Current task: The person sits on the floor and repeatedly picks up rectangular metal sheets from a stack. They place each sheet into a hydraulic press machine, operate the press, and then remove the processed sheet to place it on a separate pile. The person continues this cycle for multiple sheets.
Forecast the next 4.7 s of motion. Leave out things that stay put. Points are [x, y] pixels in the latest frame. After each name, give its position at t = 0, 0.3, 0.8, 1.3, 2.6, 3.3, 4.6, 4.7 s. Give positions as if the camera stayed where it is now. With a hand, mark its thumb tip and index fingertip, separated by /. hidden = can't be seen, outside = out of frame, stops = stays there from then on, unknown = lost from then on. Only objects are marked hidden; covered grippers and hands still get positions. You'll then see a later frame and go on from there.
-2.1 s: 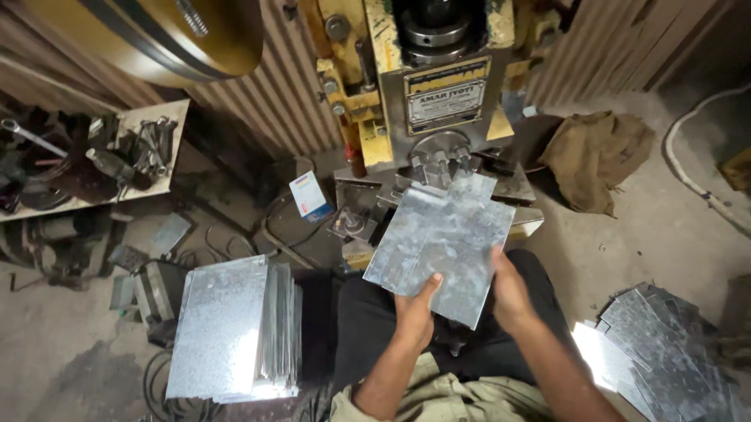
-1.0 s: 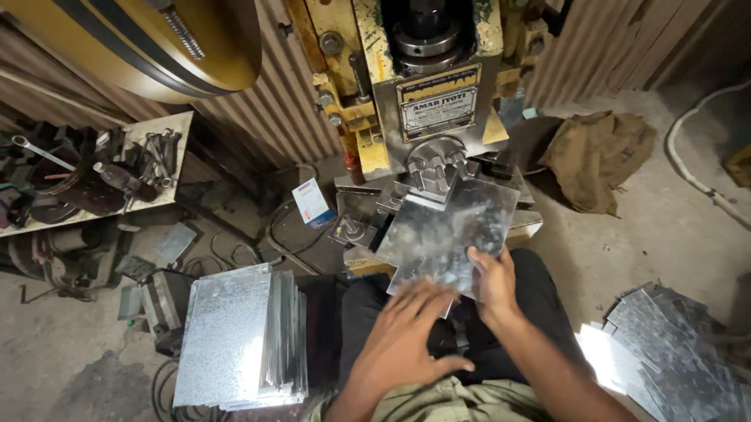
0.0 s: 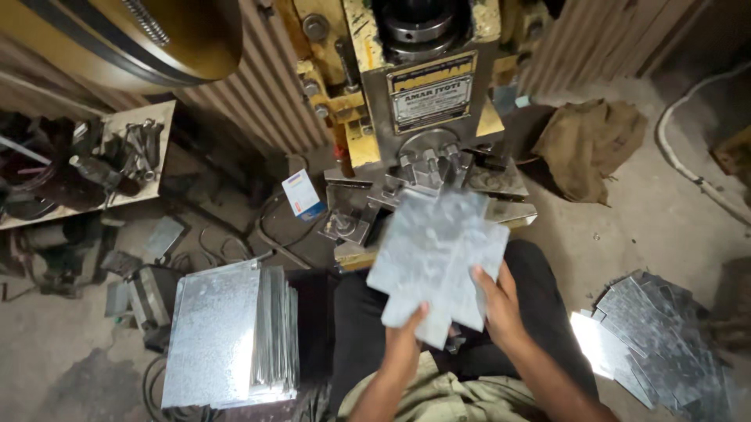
galvanized metal sheet: [439, 263] [436, 232] [465, 248] [622, 310] stops
oil bottle with red cap: [343, 155] [343, 155] [343, 155] [343, 157] [452, 249] [443, 185] [449, 185] [437, 209]
left hand: [424, 305]/[423, 292] [417, 265]/[412, 250] [365, 269]/[373, 258] [362, 172]/[334, 156] [448, 296]/[422, 257] [445, 345]/[441, 320] [433, 316]/[424, 290] [431, 300]/[415, 270]
right hand: [478, 271]/[478, 251] [474, 231]/[475, 216] [514, 246]/[511, 235] [593, 299]/[600, 293] [457, 254]/[457, 243] [426, 188]/[449, 171] [462, 186]/[469, 181] [465, 202]/[455, 204]

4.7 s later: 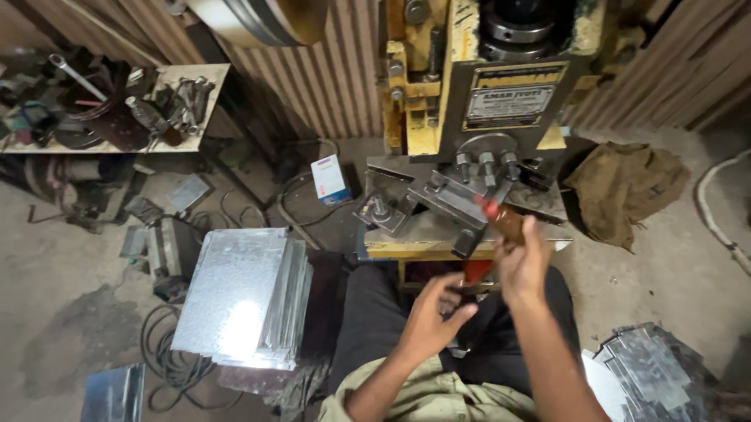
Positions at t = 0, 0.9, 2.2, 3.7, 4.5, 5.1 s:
oil bottle with red cap: [505, 220] [386, 150] [396, 141] stops
galvanized metal sheet: [230, 292] [230, 292] [295, 282] [481, 250] [468, 259] [470, 251]
left hand: [472, 311]/[460, 277] [386, 162]/[384, 144] [296, 301]/[291, 287] [460, 284]/[482, 267] [454, 300]/[443, 273] [459, 291]/[442, 263]
right hand: [525, 220]/[511, 219] [470, 314]/[458, 317] [478, 306]/[466, 310] [507, 258]/[512, 244] [506, 273]/[502, 260] [523, 267]/[542, 238]

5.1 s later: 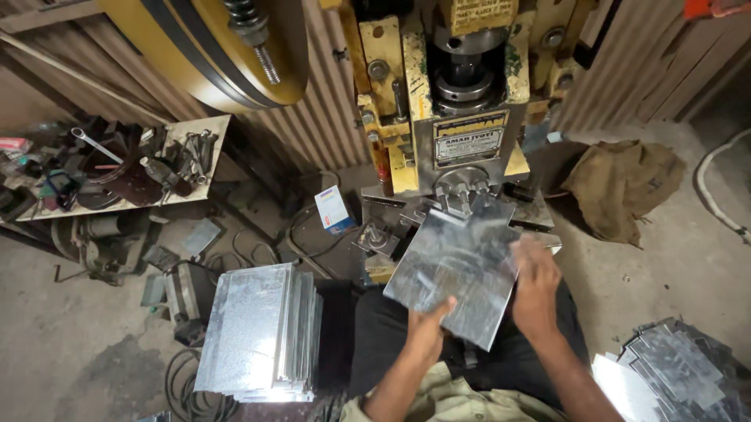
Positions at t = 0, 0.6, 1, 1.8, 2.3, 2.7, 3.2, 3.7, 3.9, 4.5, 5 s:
galvanized metal sheet: [453, 270] [463, 289] [471, 264] [456, 297] [468, 273] [541, 287] [600, 318] [671, 357] stops
galvanized metal sheet: [244, 328] [244, 328] [244, 328] [244, 328] [244, 328] [244, 328] [244, 328] [240, 334] [256, 332] [469, 305] [468, 261]
left hand: [452, 310]/[435, 284] [430, 375]/[463, 335] [456, 323]/[478, 292] [435, 338]/[426, 322] [441, 293]/[436, 282] [355, 288]/[335, 280] [242, 308]/[195, 316] [275, 321]/[260, 310] [275, 339]/[269, 319] [424, 292]/[411, 265] [442, 321]/[462, 288]
right hand: [510, 279]/[523, 250] [497, 298]/[494, 287] [500, 261]/[494, 258] [495, 307]/[491, 292] [502, 267]/[498, 261] [535, 286]/[531, 284] [577, 324]/[573, 322] [460, 339]/[456, 333] [476, 339]/[473, 332] [492, 355]/[488, 341] [483, 290]/[477, 285]

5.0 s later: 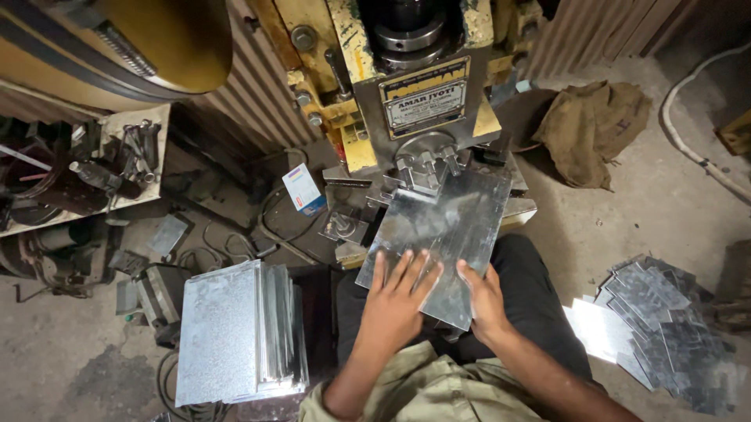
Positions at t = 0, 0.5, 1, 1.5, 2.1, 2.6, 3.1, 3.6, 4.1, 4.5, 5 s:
galvanized metal sheet: [437, 244] [428, 293] [433, 249] [426, 265] [437, 231] [441, 237] [435, 272] [438, 242] hidden hidden hidden
left hand: [423, 303]/[439, 267] [418, 340]/[409, 315] [439, 283]/[421, 259] [437, 307]/[422, 277] [446, 366]/[446, 298] [432, 295]/[448, 274] [433, 323]/[424, 302] [429, 272]/[422, 257] [274, 303]/[236, 302] [260, 310]/[241, 306] [253, 317]/[210, 325]
right hand: [463, 263]/[457, 257] [468, 306]/[462, 294] [484, 242]/[473, 233] [492, 258]/[485, 233] [465, 240]/[472, 221] [502, 238]/[478, 231] [479, 280]/[474, 270] [483, 234]/[479, 230] [584, 257]/[579, 259] [581, 273]/[586, 265] [544, 278]/[535, 281]

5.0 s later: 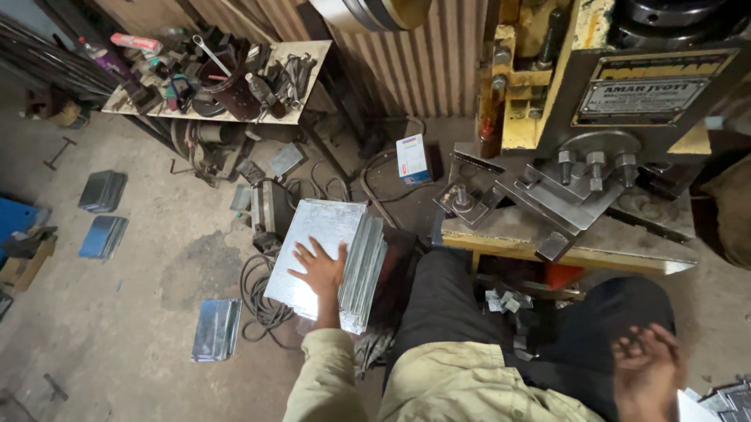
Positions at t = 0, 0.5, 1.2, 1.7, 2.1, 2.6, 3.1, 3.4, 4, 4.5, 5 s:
galvanized metal sheet: [315, 256] [322, 254] [550, 315] [610, 259] [602, 258] [536, 285] [578, 255] [580, 257] [594, 295] [625, 247] [554, 297]
left hand: [343, 244]/[307, 236] [357, 245]/[343, 232] [483, 275]/[480, 267] [551, 307]/[557, 275] [540, 293]/[579, 274] [491, 328]/[492, 306] [545, 286]/[530, 257] [548, 288]/[535, 261] [513, 391]/[547, 391] [544, 288]/[585, 264] [492, 332]/[494, 323]
right hand: [667, 337]/[654, 335] [581, 323]/[583, 317] [536, 351]/[538, 332] [589, 287]/[603, 269] [605, 278]/[613, 263] [576, 323]/[567, 308] [610, 267]/[594, 260] [651, 282]/[672, 266] [588, 340]/[602, 327] [615, 258]/[615, 247] [567, 341]/[561, 330]

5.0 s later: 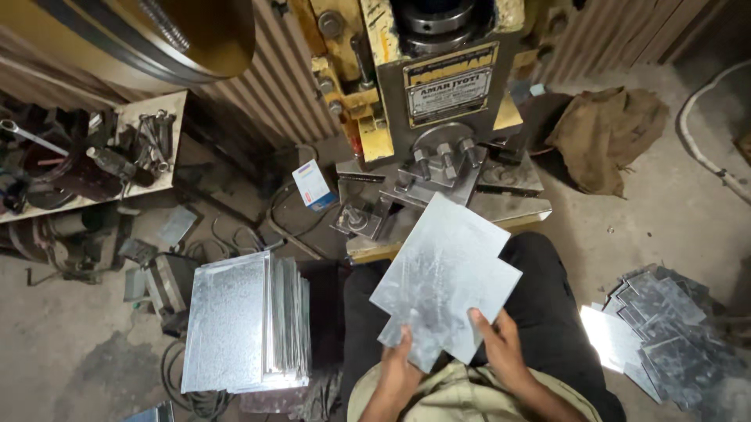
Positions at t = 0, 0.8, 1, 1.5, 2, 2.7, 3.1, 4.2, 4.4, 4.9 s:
galvanized metal sheet: [444, 281] [444, 241] [517, 245] hidden hidden [668, 310] stops
galvanized metal sheet: [224, 322] [224, 322] [224, 322] [224, 322] [265, 311] [463, 294] [446, 240] [440, 255] [440, 238] [441, 244]
left hand: [416, 331]/[417, 320] [423, 266]/[419, 252] [344, 268]/[336, 260] [221, 314]/[179, 331] [284, 325]/[275, 304] [402, 281]/[387, 250] [447, 320]/[453, 271] [437, 298]/[422, 276] [437, 269]/[423, 247] [439, 283]/[425, 262]
right hand: [477, 311]/[472, 303] [493, 234]/[488, 229] [559, 241]/[554, 239] [585, 266]/[578, 267] [504, 283]/[500, 279] [489, 312]/[485, 297] [479, 246]/[473, 241] [483, 263]/[479, 250] [483, 235]/[476, 224] [509, 245]/[498, 215]

